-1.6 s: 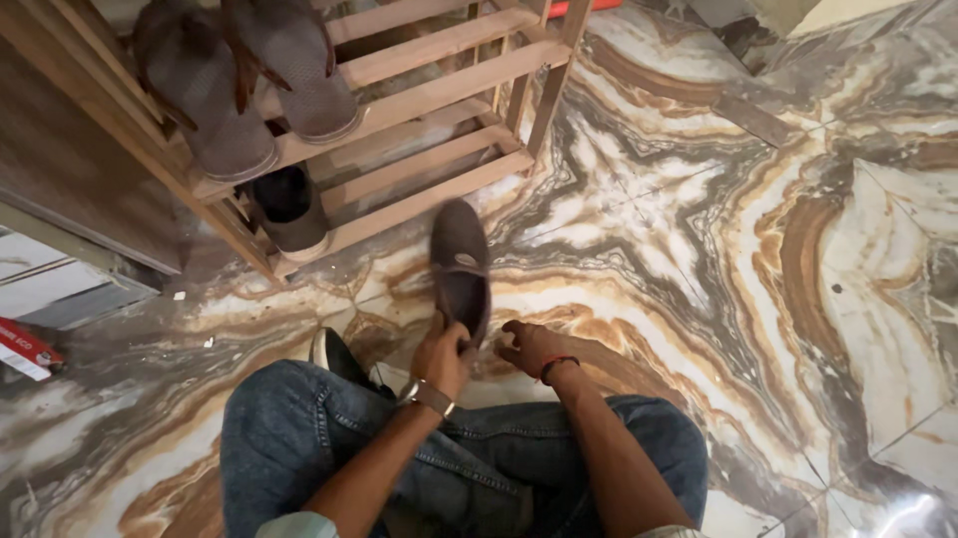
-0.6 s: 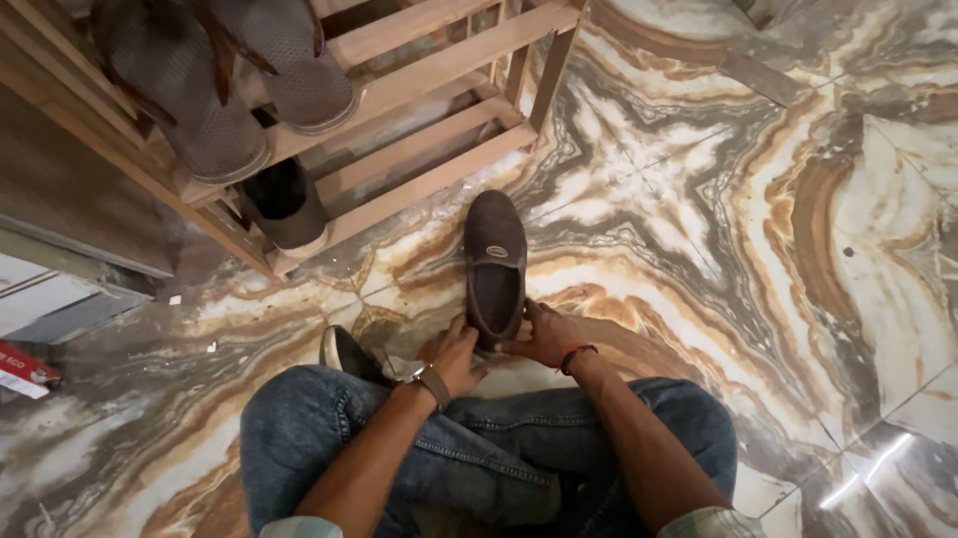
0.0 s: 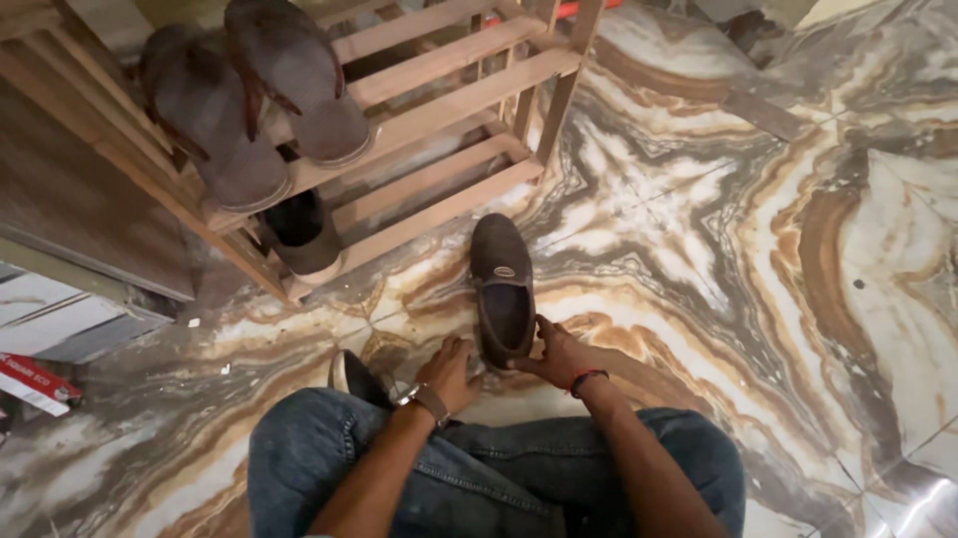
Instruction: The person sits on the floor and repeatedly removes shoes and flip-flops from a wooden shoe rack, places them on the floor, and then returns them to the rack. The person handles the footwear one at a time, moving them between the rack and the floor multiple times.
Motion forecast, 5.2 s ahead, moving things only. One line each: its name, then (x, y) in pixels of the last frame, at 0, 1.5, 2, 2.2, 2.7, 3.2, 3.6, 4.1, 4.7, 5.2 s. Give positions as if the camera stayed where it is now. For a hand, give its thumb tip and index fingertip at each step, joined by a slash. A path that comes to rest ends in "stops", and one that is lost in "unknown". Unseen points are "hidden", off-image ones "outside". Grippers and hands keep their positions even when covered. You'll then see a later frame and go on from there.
brown slip-on shoe: (503, 287) (504, 283) (494, 287) (496, 287) (503, 285) (471, 320) (473, 320) (465, 320) (488, 304) (481, 305)
left hand: (481, 380)/(470, 344) (489, 386)/(468, 330) (487, 364)/(459, 319) (485, 370)/(464, 321) (484, 392)/(486, 337) (459, 360)/(436, 308) (461, 365)/(439, 316) (467, 345)/(436, 297) (474, 355)/(461, 315) (468, 352)/(447, 324)
right hand: (513, 366)/(536, 317) (508, 358)/(530, 326) (510, 359)/(521, 321) (510, 359)/(521, 318) (508, 359)/(541, 315) (550, 333)/(549, 306) (541, 333)/(551, 295) (529, 326)/(546, 315) (564, 311)/(572, 295) (546, 320)/(561, 297)

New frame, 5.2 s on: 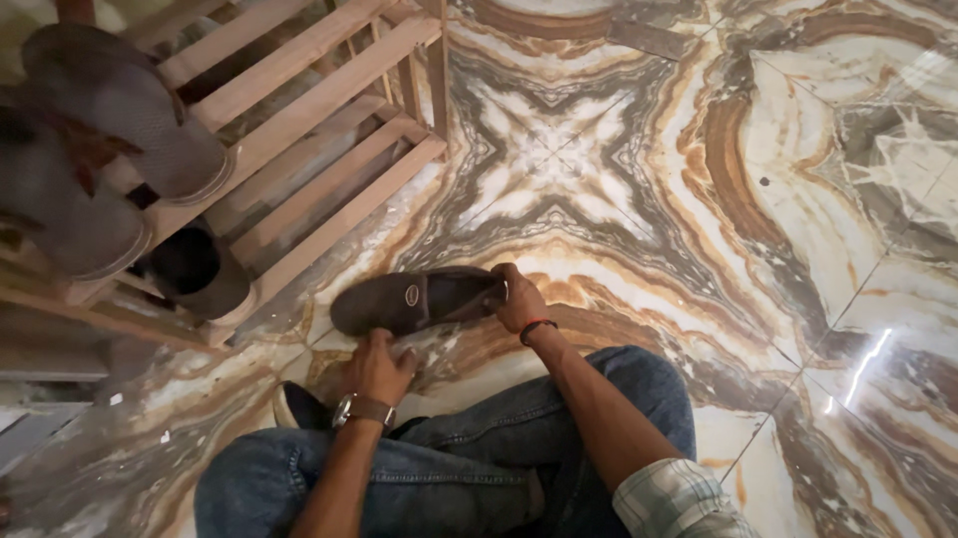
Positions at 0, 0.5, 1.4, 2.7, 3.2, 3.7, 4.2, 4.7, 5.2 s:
brown slip-on shoe: (419, 300) (413, 285) (434, 289) (411, 284) (406, 278) (401, 285) (448, 285) (441, 258) (448, 264)
left hand: (414, 352)/(387, 329) (444, 368)/(434, 318) (427, 355)/(391, 303) (421, 360)/(392, 332) (399, 340)/(377, 335) (392, 337)/(392, 342) (444, 375)/(434, 348) (443, 377)/(435, 345) (444, 377)/(435, 357)
right hand: (487, 299)/(496, 272) (479, 290)/(494, 291) (506, 284)/(520, 280) (473, 352)/(450, 323) (483, 289)/(483, 279) (496, 264)/(498, 263) (484, 336)/(484, 316) (485, 326)/(495, 289) (495, 305)/(508, 295)

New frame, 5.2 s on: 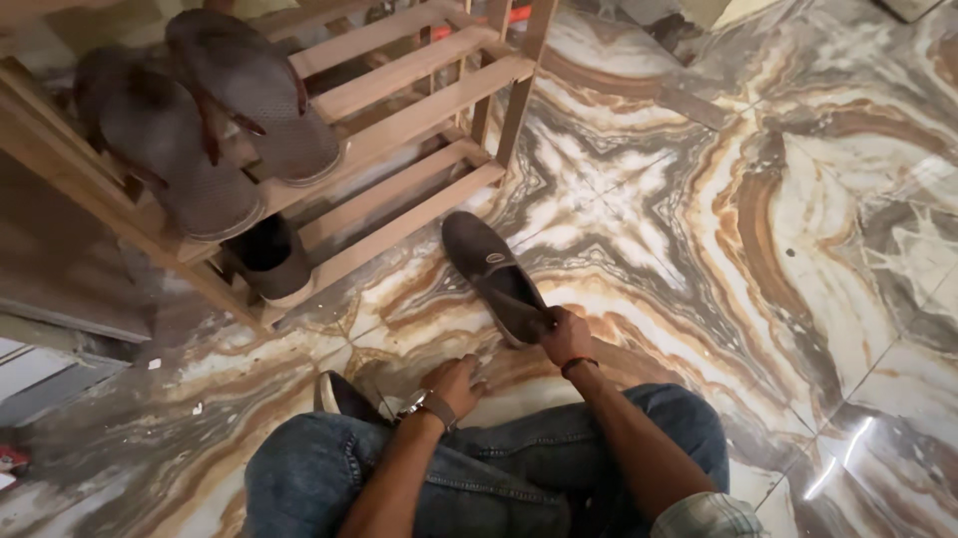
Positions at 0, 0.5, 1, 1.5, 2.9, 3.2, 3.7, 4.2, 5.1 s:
brown slip-on shoe: (495, 276) (525, 215) (384, 19) (372, 15) (512, 53) stops
brown slip-on shoe: (266, 254) (266, 254) (266, 254) (266, 254) (266, 254) (266, 254) (266, 254) (267, 258) (476, 304)
left hand: (484, 384)/(475, 364) (490, 380)/(480, 353) (492, 379)/(482, 355) (489, 376)/(475, 352) (471, 392)/(461, 377) (470, 375)/(454, 356) (323, 295)/(261, 262) (311, 294)/(293, 291) (466, 371)/(428, 336)
right hand: (533, 321)/(544, 313) (579, 286)/(594, 291) (507, 71)/(526, 74) (484, 52)/(512, 32) (511, 366)/(512, 351) (511, 366)/(512, 351) (515, 371)/(514, 354) (516, 368)/(517, 353) (512, 362)/(515, 348)

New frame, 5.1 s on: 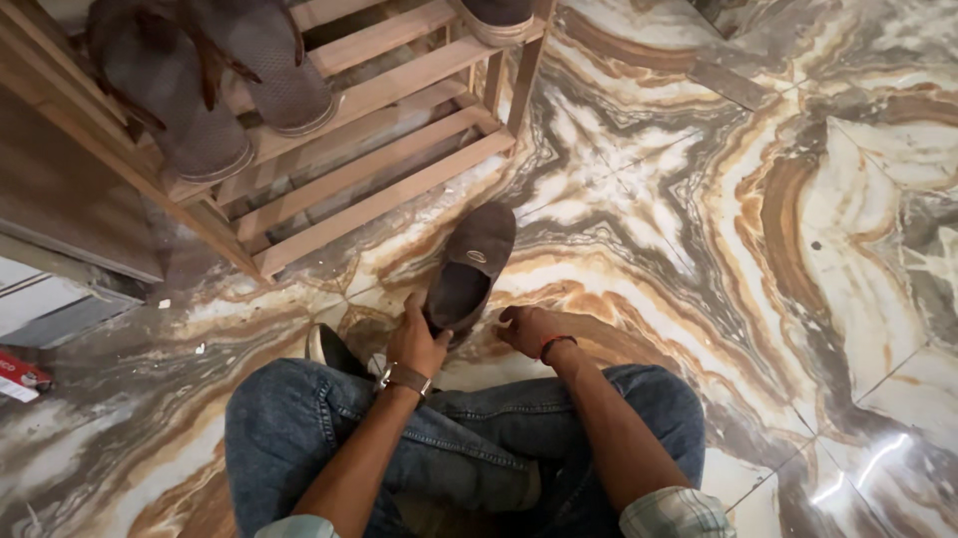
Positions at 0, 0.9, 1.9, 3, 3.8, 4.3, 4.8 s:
brown slip-on shoe: (470, 269) (472, 265) (478, 251) (481, 263) (450, 284) stops
left hand: (449, 332)/(417, 294) (472, 370)/(460, 345) (460, 349)/(439, 307) (463, 325)/(446, 290) (445, 322)/(429, 280) (453, 329)/(434, 287) (453, 329)/(423, 279)
right hand: (498, 329)/(505, 317) (493, 344)/(515, 285) (475, 329)/(485, 301) (484, 299)/(508, 281) (531, 296)/(533, 266) (515, 297)/(530, 252) (515, 292)/(533, 241)

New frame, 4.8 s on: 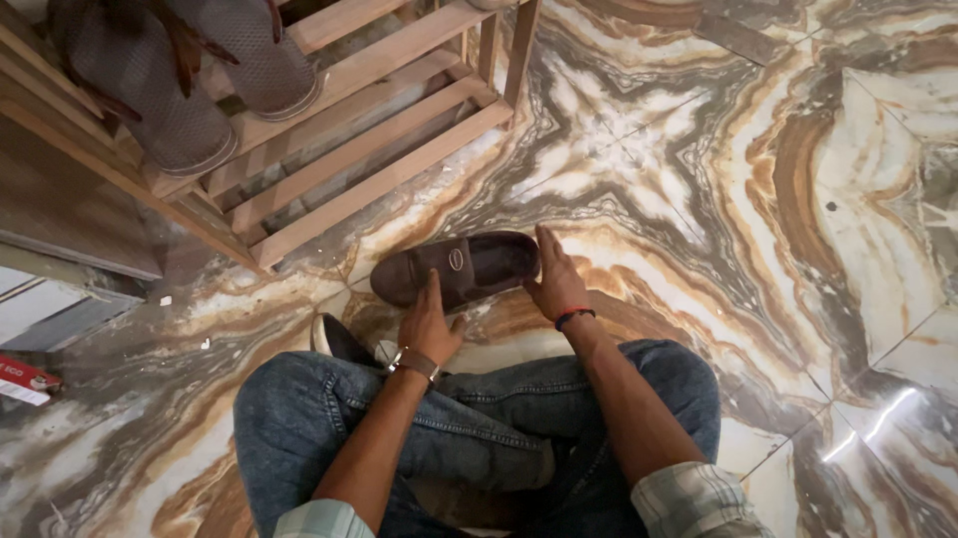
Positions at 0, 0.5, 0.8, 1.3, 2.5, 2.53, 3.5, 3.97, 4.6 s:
brown slip-on shoe: (455, 267) (445, 276) (445, 278) (445, 278) (451, 277) (450, 278) (466, 249) (483, 253) (488, 118)
left hand: (462, 320)/(428, 269) (461, 318)/(441, 259) (471, 324)/(446, 265) (465, 315)/(444, 259) (457, 307)/(436, 265) (456, 306)/(434, 265) (475, 336)/(464, 333) (486, 342)/(478, 319) (489, 342)/(477, 335)
right hand: (525, 279)/(541, 226) (509, 308)/(519, 273) (511, 307)/(519, 273) (508, 297)/(514, 280) (524, 278)/(531, 250) (525, 279)/(530, 250) (525, 281)/(535, 272) (518, 304)/(530, 294) (534, 221)/(549, 216)

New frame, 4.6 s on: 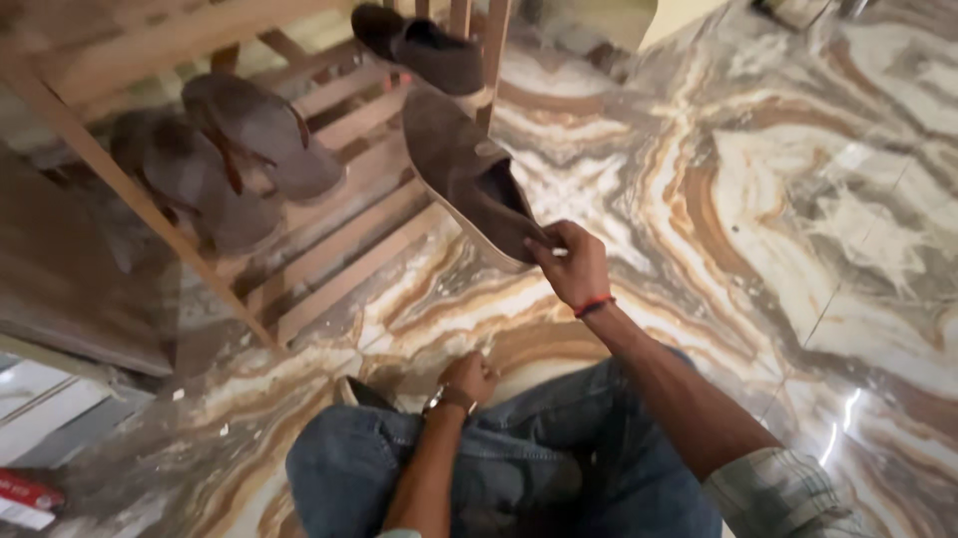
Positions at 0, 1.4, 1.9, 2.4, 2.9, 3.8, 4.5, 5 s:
brown slip-on shoe: (472, 176) (363, 90) stops
grey flip-flop with brown straps: (265, 136) (265, 136) (265, 136) (265, 136) (265, 136) (265, 136) (265, 136) (242, 150)
left hand: (497, 372)/(484, 369) (494, 382)/(480, 377) (493, 386)/(478, 380) (497, 386)/(482, 389) (500, 384)/(486, 375) (503, 382)/(492, 371) (500, 377)/(490, 367) (497, 372)/(482, 362)
right hand: (530, 241)/(539, 237) (506, 334)/(507, 331) (510, 359)/(511, 349) (513, 356)/(513, 345) (515, 360)/(515, 351) (516, 364)/(519, 356) (423, 279)/(432, 272) (274, 220)/(304, 176)

